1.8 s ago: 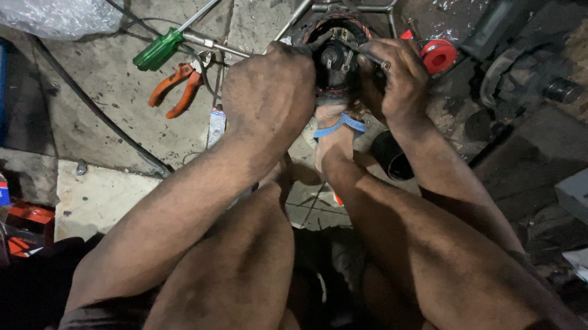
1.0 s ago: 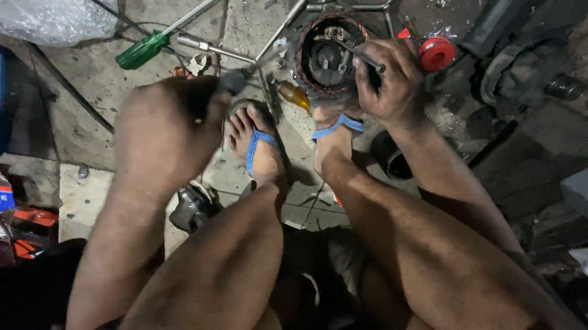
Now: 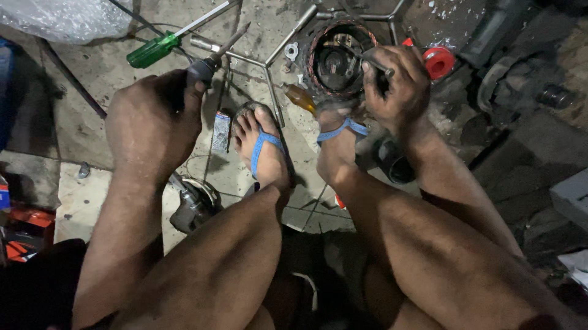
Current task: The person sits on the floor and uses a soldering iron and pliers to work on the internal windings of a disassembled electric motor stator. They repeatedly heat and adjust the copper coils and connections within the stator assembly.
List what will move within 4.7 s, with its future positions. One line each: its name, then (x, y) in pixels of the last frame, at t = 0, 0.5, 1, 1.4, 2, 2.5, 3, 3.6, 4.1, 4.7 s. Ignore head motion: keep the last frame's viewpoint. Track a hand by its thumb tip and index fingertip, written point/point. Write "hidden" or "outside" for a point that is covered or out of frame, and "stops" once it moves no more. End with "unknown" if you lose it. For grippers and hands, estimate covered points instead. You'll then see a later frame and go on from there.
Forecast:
grey soldering iron: (200, 72) (196, 77) (193, 78) (194, 79) (199, 29) (184, 12) (166, 6) stops
round stator housing with copper windings: (339, 59) (339, 59) (339, 59) (339, 59) (339, 59) (339, 59) (321, 74) (330, 62) (332, 47) (320, 46)
thin dark metal tool: (369, 59) (372, 58) (374, 59) (374, 58) (378, 57) (417, 74) (359, 17) (425, 14) hidden hidden
left hand: (200, 81)/(192, 79) (202, 88)/(193, 87) (197, 90)/(189, 89) (200, 94)/(184, 89) (199, 57)/(184, 37) (192, 27)/(177, 4) (220, 54)/(203, 22) (322, 90)/(291, 38) (329, 78)/(297, 25) (320, 63)/(293, 15)
right hand: (366, 66)/(375, 55) (371, 63)/(378, 52) (371, 63)/(379, 52) (370, 63)/(377, 53) (381, 68)/(389, 60) (433, 43)/(432, 48) (344, 68)/(362, 65) (412, 23)/(419, 18) (327, 56)/(335, 34) (325, 24)/(326, 21)

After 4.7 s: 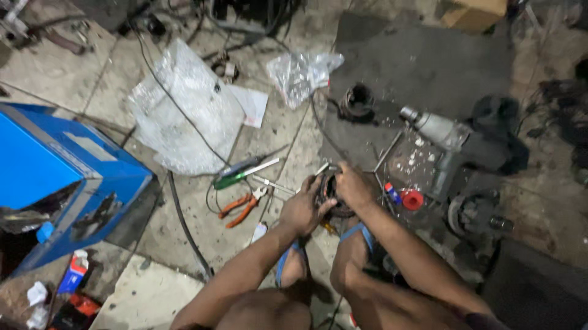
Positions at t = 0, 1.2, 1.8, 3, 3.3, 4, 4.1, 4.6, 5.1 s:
left hand: (335, 203)/(318, 176) (274, 232)/(278, 215) (304, 239)/(298, 235) (311, 204)/(307, 191) (311, 205)/(307, 191) (309, 208)/(307, 191) (308, 209)/(305, 191) (311, 199)/(309, 185) (314, 199)/(309, 192)
right hand: (338, 181)/(339, 180) (331, 188)/(332, 177) (328, 187)/(329, 187) (336, 193)/(339, 185) (337, 195)/(338, 187) (337, 195)/(339, 187) (337, 195)/(340, 188) (339, 187)/(360, 170) (336, 191)/(350, 169)

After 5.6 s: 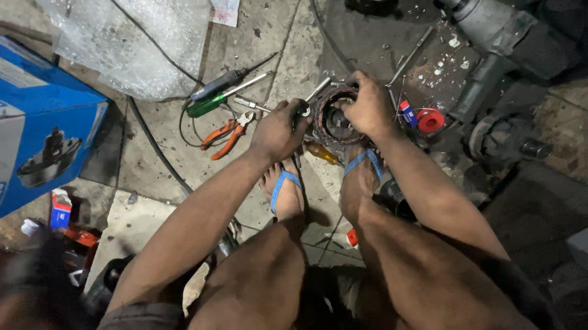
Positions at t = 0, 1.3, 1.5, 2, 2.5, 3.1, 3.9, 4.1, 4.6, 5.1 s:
left hand: (308, 121)/(302, 106) (307, 121)/(302, 100) (307, 119)/(301, 101) (306, 118)/(302, 95) (304, 120)/(300, 96) (303, 120)/(300, 94) (310, 114)/(303, 99) (307, 127)/(298, 109) (312, 132)/(302, 113) (321, 136)/(311, 116)
right hand: (338, 105)/(351, 81) (329, 105)/(352, 70) (328, 103)/(353, 66) (332, 98)/(349, 69) (331, 97)/(349, 64) (327, 94)/(347, 57) (352, 86)/(346, 83) (348, 94)/(352, 84) (353, 94)/(354, 87) (364, 99)/(361, 87)

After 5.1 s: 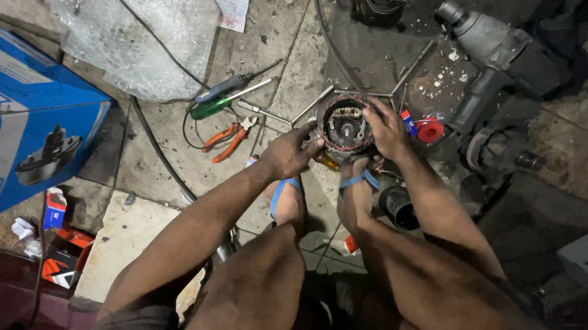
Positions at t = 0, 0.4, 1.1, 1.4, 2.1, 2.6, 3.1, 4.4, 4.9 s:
grey soldering iron: (230, 84) (230, 84) (230, 83) (228, 83) (337, 131) (334, 126) (290, 97) (298, 119) (280, 127)
round stator housing with copper windings: (345, 126) (350, 124) (349, 118) (349, 118) (349, 118) (349, 118) (330, 132) (342, 122) (342, 122)
red solder wire spool: (430, 130) (430, 130) (430, 130) (430, 130) (430, 130) (430, 130) (430, 130) hidden (454, 28)
dark Y-shaped socket wrench: (391, 95) (391, 95) (391, 95) (391, 95) (391, 95) (391, 95) (391, 95) hidden (455, 5)
left hand: (322, 143)/(312, 123) (276, 119)/(268, 96) (229, 102)/(215, 86) (227, 101)/(212, 90) (340, 147)/(328, 145) (336, 143)/(326, 140) (303, 113)/(289, 118) (306, 129)/(295, 129) (287, 139)/(276, 136)
right hand: (365, 108)/(362, 96) (372, 109)/(370, 99) (378, 151)/(383, 127) (385, 186)/(385, 168) (360, 155)/(357, 151) (351, 162)/(350, 157) (341, 164)/(340, 159) unknown

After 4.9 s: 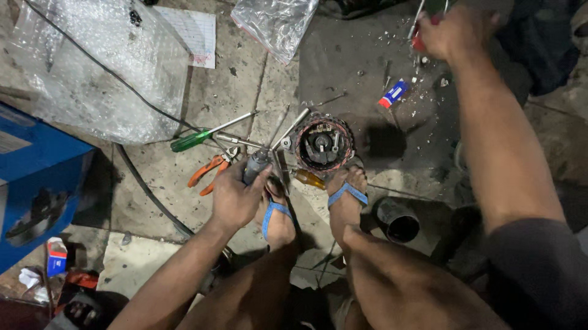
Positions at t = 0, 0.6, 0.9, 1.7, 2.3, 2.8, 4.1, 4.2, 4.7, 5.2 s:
grey soldering iron: (258, 161) (257, 158) (267, 155) (265, 146) (261, 151) (260, 150) (247, 154) (240, 154) (218, 172) (290, 211)
red solder wire spool: (424, 37) (420, 26) (420, 26) (420, 26) (420, 26) (420, 26) (442, 45) (446, 101) (392, 187) (392, 187)
dark Y-shaped socket wrench: (423, 14) (462, 6) (429, 70) (405, 101) stops
left hand: (269, 169)/(259, 165) (268, 166)/(260, 163) (277, 162)/(266, 156) (278, 155)/(268, 150) (272, 162)/(262, 154) (270, 162)/(260, 157) (243, 165)/(241, 155) (237, 165)/(235, 154) (211, 188)/(205, 164) (289, 225)/(280, 212)
right hand: (422, 11)/(446, 13) (462, 1)/(450, 19) (447, 100)/(444, 115) (339, 179)/(334, 151) (332, 171)/(338, 133) (337, 167)/(344, 124) (432, 61)/(453, 34) (435, 117)/(456, 91) (422, 126)/(445, 116) (459, 51)/(479, 48)

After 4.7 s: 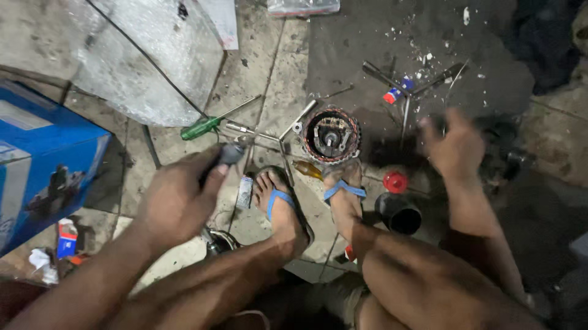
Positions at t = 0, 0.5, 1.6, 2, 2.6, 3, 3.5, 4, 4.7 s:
grey soldering iron: (229, 155) (295, 199) (304, 153) stops
left hand: (222, 168)/(217, 147) (294, 212)/(285, 200) (315, 170)/(292, 153) (331, 168)/(292, 153) (310, 164)/(299, 173) (313, 166)/(297, 163) (319, 168)/(297, 155) (312, 166)/(293, 154) (312, 166)/(292, 154)
right hand: (425, 124)/(448, 114) (463, 54)/(482, 51) (347, 144)/(353, 139) (344, 145)/(351, 140) stops

